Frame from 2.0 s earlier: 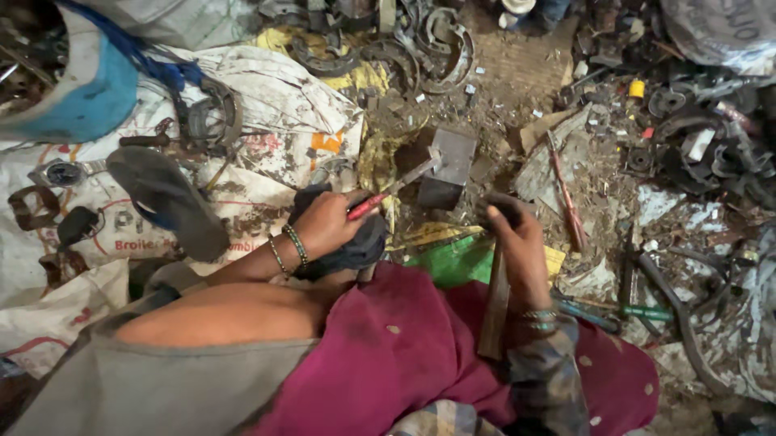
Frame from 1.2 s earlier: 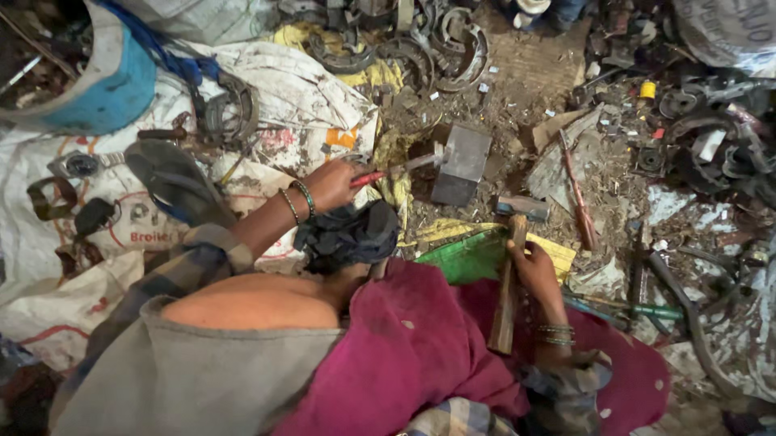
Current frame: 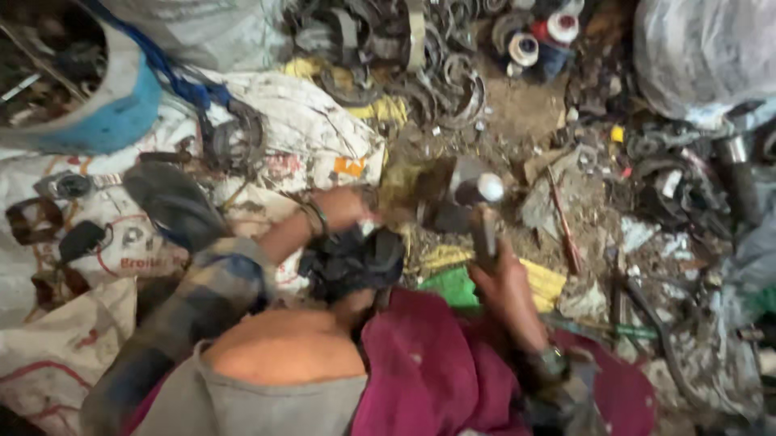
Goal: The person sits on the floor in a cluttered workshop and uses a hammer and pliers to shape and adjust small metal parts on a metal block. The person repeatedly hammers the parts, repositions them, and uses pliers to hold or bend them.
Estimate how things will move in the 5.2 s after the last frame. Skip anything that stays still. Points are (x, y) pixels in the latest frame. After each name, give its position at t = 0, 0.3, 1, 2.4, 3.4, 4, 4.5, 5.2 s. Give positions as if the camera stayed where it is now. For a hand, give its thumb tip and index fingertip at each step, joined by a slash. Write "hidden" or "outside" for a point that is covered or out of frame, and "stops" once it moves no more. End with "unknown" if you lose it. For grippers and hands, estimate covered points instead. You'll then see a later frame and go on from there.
wooden-handled hammer: (484, 224) (626, 220) (583, 243) (668, 225) (512, 279) (510, 272) stops
red-handled pliers: (382, 218) (381, 218) (422, 206) (417, 198) (377, 187) (356, 203) stops
small round metal part with stem: (426, 204) (423, 209) (461, 194) (460, 186) hidden (418, 179) (464, 193) (467, 192)
left hand: (365, 205)/(372, 194) (351, 223)/(357, 210) (377, 215)/(391, 192) (370, 207)/(385, 191) (370, 216)/(374, 176) (414, 188)/(414, 172) (450, 206)/(473, 180) (442, 214)/(459, 173)
right hand: (468, 260)/(488, 232) (562, 252)/(595, 232) (535, 276)/(567, 265) (591, 241)/(629, 217) (502, 283)/(503, 279) (498, 274)/(495, 269) stops

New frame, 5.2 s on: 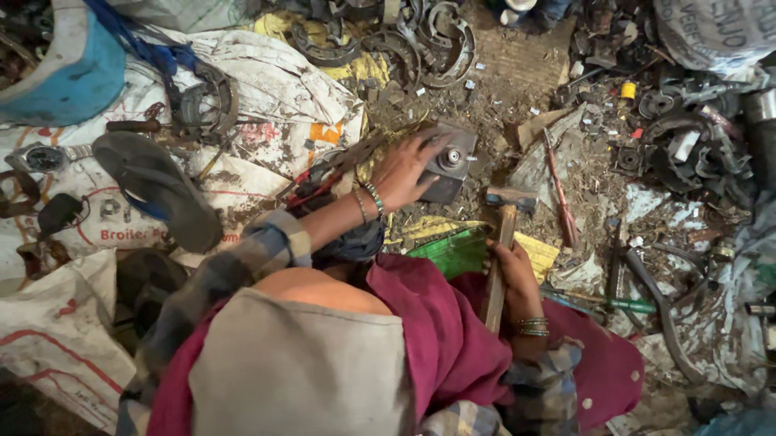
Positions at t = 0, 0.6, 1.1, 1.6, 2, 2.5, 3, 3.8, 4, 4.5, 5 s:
wooden-handled hammer: (503, 240) (520, 209) (692, 225) (509, 241) (515, 236) (513, 243) (512, 239) (507, 243) (508, 244) (508, 243) (498, 237)
small round metal part with stem: (451, 156) (454, 156) (454, 156) hidden hidden hidden (316, 55) (433, 152) (440, 153) (447, 149) (456, 148)
left hand: (432, 180)/(448, 136) (370, 194)/(372, 173) (375, 195)/(374, 172) (373, 192)/(373, 169) (368, 174)/(368, 147) (318, 26)/(319, 12) (319, 53)/(317, 51) (440, 157)/(425, 137) (447, 164)/(434, 134) (449, 159)/(466, 133) (393, 184)/(392, 157)
right hand: (491, 242)/(490, 241) (493, 246)/(509, 231) (580, 226)/(636, 201) (494, 246)/(502, 247) (502, 243)/(500, 245) (495, 255)/(498, 247) (498, 237)/(518, 242) (494, 247)/(516, 247) (495, 246)/(515, 246) (496, 241)/(492, 249) (478, 243)/(487, 241)

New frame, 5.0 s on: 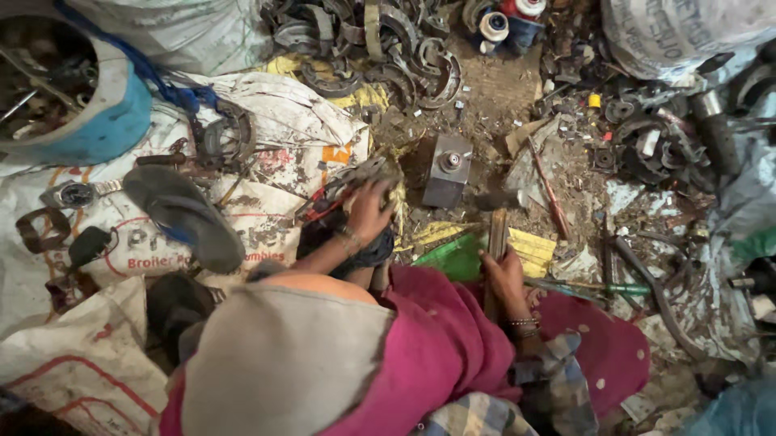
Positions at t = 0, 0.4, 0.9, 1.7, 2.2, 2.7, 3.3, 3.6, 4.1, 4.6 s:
wooden-handled hammer: (497, 240) (695, 201) (519, 194) (508, 240) (511, 257) (505, 261) (535, 213) stops
small round metal part with stem: (451, 161) (451, 161) (451, 161) (451, 161) (382, 93) (297, 11) (475, 190) (469, 217) (459, 222) (452, 232)
left hand: (396, 199)/(394, 175) (385, 203)/(384, 183) (384, 196)/(371, 169) (335, 114)/(326, 91) unknown
right hand: (479, 248)/(487, 246) (650, 208)/(688, 189) (502, 227)/(520, 218) (503, 244)/(507, 253) (523, 254)/(516, 258) (514, 258)/(509, 260) (486, 216)/(485, 176) (478, 227)/(478, 205) (460, 241)/(470, 214) (468, 237)/(460, 227)

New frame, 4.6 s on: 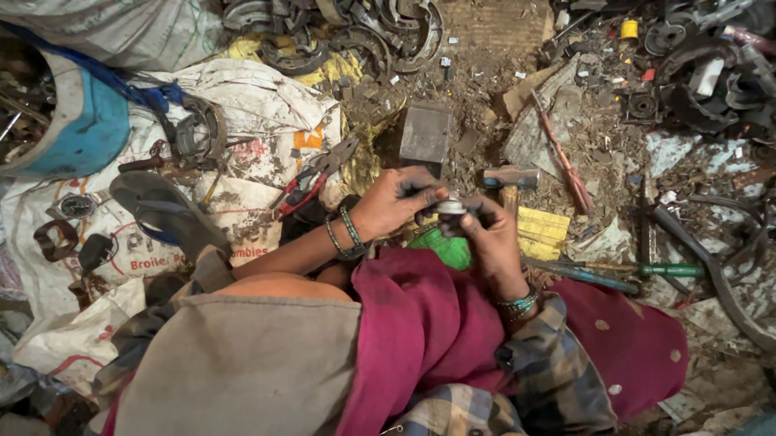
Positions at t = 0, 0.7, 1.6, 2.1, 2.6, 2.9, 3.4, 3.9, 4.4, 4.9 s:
wooden-handled hammer: (509, 203) (509, 203) (509, 203) (509, 203) (509, 203) (509, 203) (509, 203) (509, 203) (507, 218) (497, 217)
small round metal part with stem: (450, 210) (454, 206) (458, 205) (433, 180) (427, 143) (418, 148) (408, 140) (409, 144) (423, 149) (433, 148)
left hand: (443, 197)/(444, 193) (457, 231)/(458, 190) (445, 230)/(461, 185) (439, 196)/(437, 157) (433, 159)/(433, 123) (426, 164)/(424, 128) (414, 154)/(415, 121) (417, 159)/(417, 129) (434, 171)/(423, 134) (449, 167)/(445, 129)
right hand: (462, 216)/(456, 204) (453, 223)/(467, 216) (456, 219)/(469, 204) (457, 205)/(457, 189) (469, 199)/(466, 191) (467, 200)/(465, 193) (466, 201)/(466, 192) (466, 201)/(467, 191) (514, 223)/(535, 234) (509, 213)/(507, 215)

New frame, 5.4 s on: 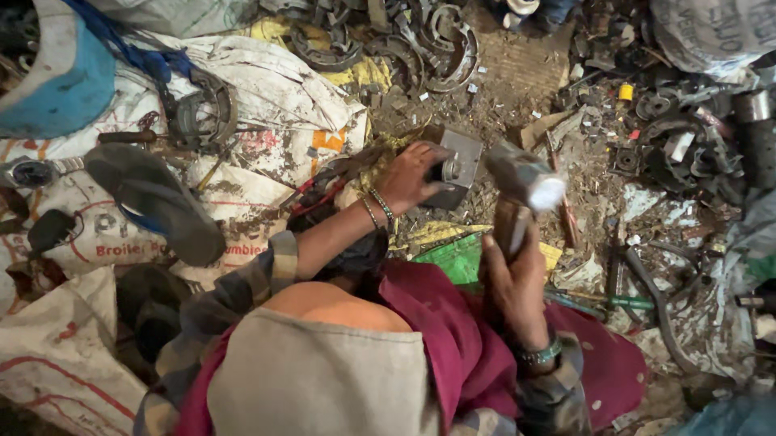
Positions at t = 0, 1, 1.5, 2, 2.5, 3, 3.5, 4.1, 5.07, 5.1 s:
wooden-handled hammer: (515, 216) (557, 217) (510, 212) (544, 213) (507, 217) (505, 207) (475, 208) (490, 204) (589, 225) (556, 216)
small round metal part with stem: (446, 168) (441, 170) (453, 171) (449, 171) (441, 168) (430, 173) (435, 173) (443, 169) stops
right hand: (485, 239)/(501, 222) (515, 245)/(536, 224) (487, 243)/(505, 230) (514, 248)/(528, 230) (488, 243)/(500, 234) (484, 233)/(502, 211) (472, 232)/(484, 217) (480, 222)/(499, 207) (531, 245)/(548, 228) (507, 233)/(524, 225)

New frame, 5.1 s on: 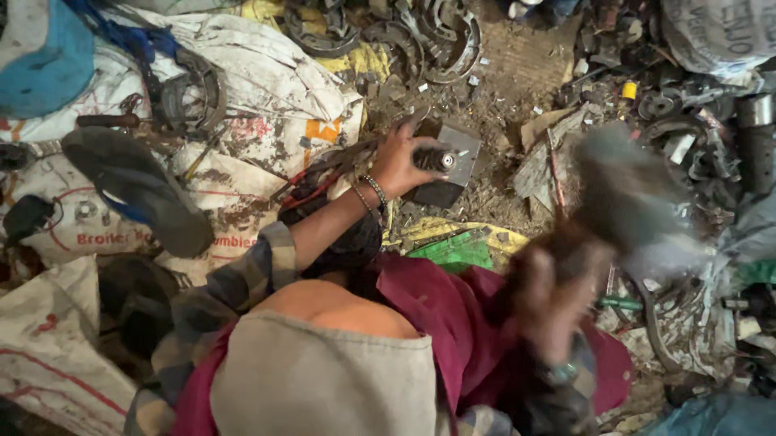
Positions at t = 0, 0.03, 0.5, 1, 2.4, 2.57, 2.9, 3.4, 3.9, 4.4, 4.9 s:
wooden-handled hammer: (588, 236) (555, 224) (610, 222) (577, 203) (500, 254) (515, 304) stops
small round metal part with stem: (440, 160) (439, 160) (442, 157) (443, 157) (407, 131) (434, 137) (547, 222) (613, 261) (607, 271) (604, 258) (595, 259)
left hand: (441, 180)/(442, 148) (442, 179)/(443, 146) (448, 184)/(444, 112) (355, 90)/(350, 60) (407, 125)/(404, 118) (433, 122)/(430, 119) (525, 168)/(517, 163) (556, 254)/(582, 211) (540, 261)/(588, 238) (535, 237)/(560, 213) (531, 242)/(556, 204)
right hand: (526, 248)/(544, 231) (502, 234)/(520, 225) (566, 251)/(584, 235) (535, 225)/(551, 206) (503, 227)/(526, 221) (509, 215)/(524, 197) (516, 241)/(565, 188) (517, 241)/(555, 208) (515, 241)/(563, 201) (518, 247)/(569, 197) (522, 245)/(547, 198)

